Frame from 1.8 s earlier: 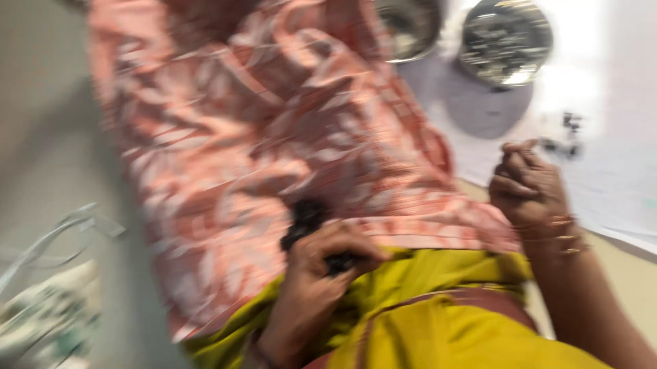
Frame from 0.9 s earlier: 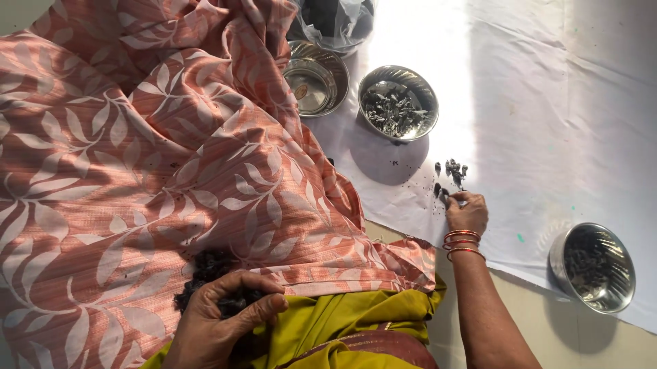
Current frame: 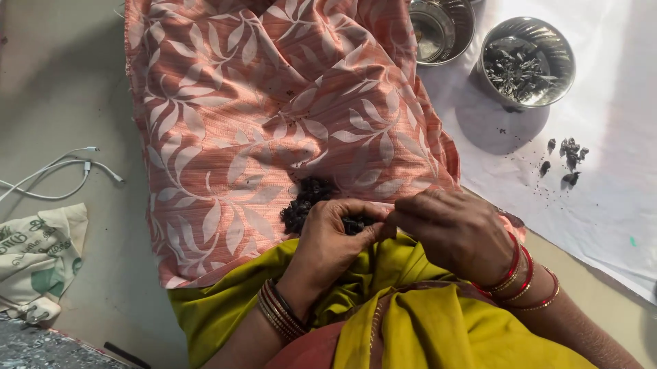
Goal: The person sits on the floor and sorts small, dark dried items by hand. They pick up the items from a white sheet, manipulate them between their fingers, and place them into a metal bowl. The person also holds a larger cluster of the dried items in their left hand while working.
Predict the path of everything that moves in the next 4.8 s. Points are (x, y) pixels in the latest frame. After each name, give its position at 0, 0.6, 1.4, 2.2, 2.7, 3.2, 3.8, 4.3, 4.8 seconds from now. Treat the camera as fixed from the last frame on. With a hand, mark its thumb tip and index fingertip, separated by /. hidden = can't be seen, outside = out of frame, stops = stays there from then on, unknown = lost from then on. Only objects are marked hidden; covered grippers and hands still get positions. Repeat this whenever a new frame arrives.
dark dried bud: (432, 207) (387, 217) (387, 225) (384, 208) (386, 215) hidden hidden (383, 211) (387, 217)
left hand: (386, 226)/(387, 217) (382, 215)/(382, 203) (374, 218)/(374, 210) (377, 210)/(373, 205) (383, 217)/(380, 214) (391, 237)/(388, 230) (382, 224)/(375, 209) (381, 222)/(377, 211) (380, 226)/(377, 214)
right hand: (416, 239)/(389, 223) (418, 202)/(412, 208) (393, 224)/(391, 228) (388, 233)/(399, 235) (403, 219)/(414, 217) (405, 220)/(399, 221) (410, 207)/(419, 209) (471, 218)/(425, 244) (508, 206)/(425, 135)

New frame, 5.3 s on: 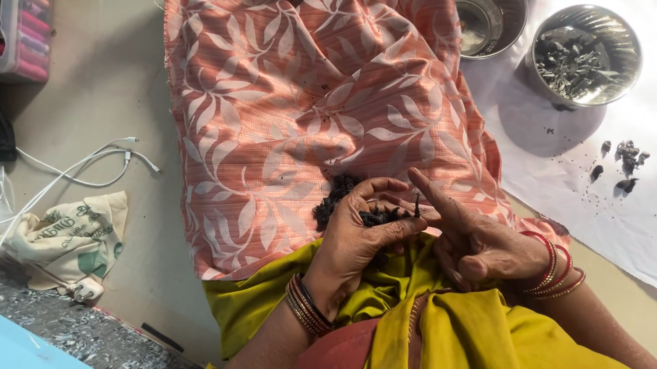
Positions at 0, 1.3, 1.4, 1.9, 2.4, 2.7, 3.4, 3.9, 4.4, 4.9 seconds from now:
garland of dark dried buds: (349, 205) (351, 208) (350, 209) (347, 210) (360, 210) (355, 210) (355, 208) (364, 211) (360, 205) (358, 207)
left hand: (416, 224)/(408, 193) (420, 248)/(434, 242) (428, 253)/(434, 244) (423, 255)/(426, 243) (415, 227)/(403, 221) (426, 232)/(409, 223) (415, 219)/(412, 198) (390, 199)/(394, 184) (417, 225)/(414, 216) (418, 237)/(415, 226)
right hand: (473, 269)/(415, 179) (512, 161)/(472, 189) (520, 162)/(473, 188) (591, 173)/(550, 200) (461, 246)/(435, 240) (470, 224)/(433, 213) (470, 263)/(427, 175) (465, 234)/(419, 217) (575, 156)/(564, 142) (584, 174)/(572, 175)

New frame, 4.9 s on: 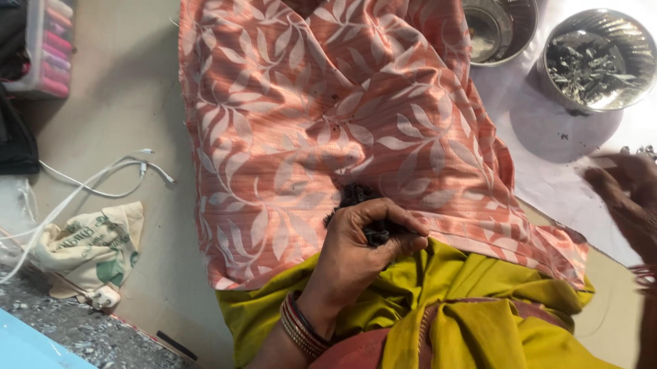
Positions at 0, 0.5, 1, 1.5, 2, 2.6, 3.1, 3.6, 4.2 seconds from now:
garland of dark dried buds: (362, 213) (357, 213) (366, 215) (373, 219) (375, 215) (356, 202) (341, 198) (346, 194) (357, 192)
dark dried bud: (613, 176) (613, 176) (613, 176) (613, 176) (613, 176) (613, 176) (569, 172) (514, 167) hidden
left hand: (423, 243)/(420, 232) (420, 235)/(417, 224) (425, 226)/(422, 213) (391, 198)/(393, 186) (407, 212)/(407, 205) (417, 249)/(414, 242) (393, 229)/(388, 225) (431, 215)/(429, 210) (435, 201)/(436, 194)
right hand: (595, 175)/(583, 176) (475, 202)/(426, 183) (545, 195)/(439, 145) (463, 263)/(411, 197) (560, 153)/(545, 166) (604, 195)/(597, 190) (595, 171)/(602, 172) (537, 167)/(519, 161) (446, 199)/(433, 202)

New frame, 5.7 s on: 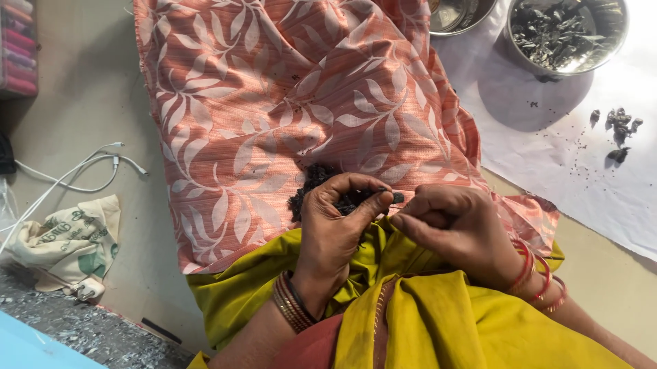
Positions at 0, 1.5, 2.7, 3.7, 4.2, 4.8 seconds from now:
left hand: (390, 198)/(386, 192) (400, 213)/(391, 198) (386, 212)/(386, 200) (389, 204)/(382, 195) (379, 196)/(383, 185) (395, 213)/(392, 200)
right hand: (404, 220)/(408, 221) (466, 238)/(437, 234) (513, 145)/(486, 159) (534, 202)/(452, 218) (450, 203)/(403, 197) (484, 167)/(486, 128)

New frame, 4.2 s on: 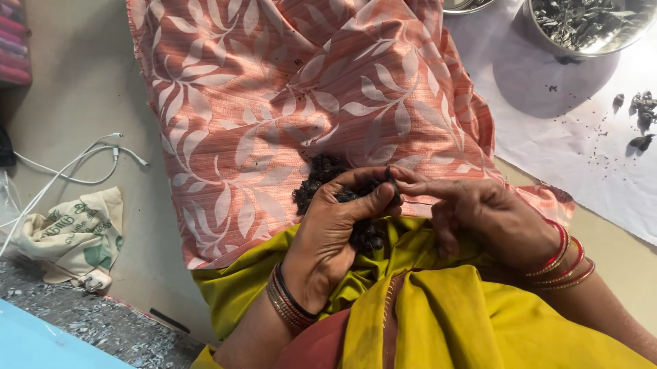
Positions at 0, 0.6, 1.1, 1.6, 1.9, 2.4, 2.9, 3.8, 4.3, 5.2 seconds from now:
garland of dark dried buds: (341, 193) (337, 190) (338, 189) (344, 194) (348, 178) (342, 190) (337, 187) (342, 180) (344, 178) (338, 178)
dark dried bud: (641, 142) (641, 142) (641, 142) (641, 142) (641, 142) hidden hidden outside (613, 115) (425, 181)
left hand: (388, 187)/(393, 175) (406, 204)/(402, 191) (400, 192)/(389, 183) (393, 190)/(394, 174) (402, 195)/(397, 184) (400, 205)/(399, 197) (398, 209)/(402, 202) (397, 192)/(403, 182) (423, 194)/(423, 188) (420, 183)/(419, 175)
right hand: (464, 194)/(414, 187) (501, 155)/(502, 112) (476, 209)/(437, 202) (459, 233)/(405, 189) (506, 146)/(482, 173) (633, 133)/(630, 134) (654, 134)/outside (656, 131)/outside (621, 122)/(621, 114) (434, 203)/(430, 172)

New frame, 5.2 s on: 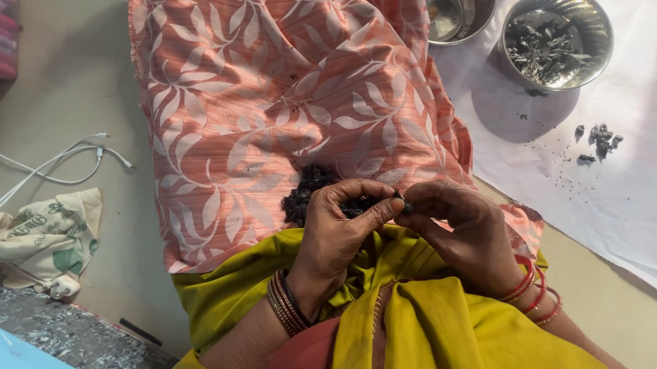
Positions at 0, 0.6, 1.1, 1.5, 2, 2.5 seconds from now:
dark dried bud: (404, 206) (405, 213) (398, 211) (393, 212) (390, 188) (393, 200)
left hand: (399, 207)/(398, 199) (400, 210)/(398, 199) (390, 201)/(391, 196) (388, 203)/(388, 200) (381, 185)/(375, 179) (387, 198)/(381, 193)
right hand: (411, 226)/(408, 196) (419, 209)/(407, 207) (413, 201)/(401, 191) (425, 204)/(414, 209) (397, 213)/(407, 219) (397, 224)/(409, 231)

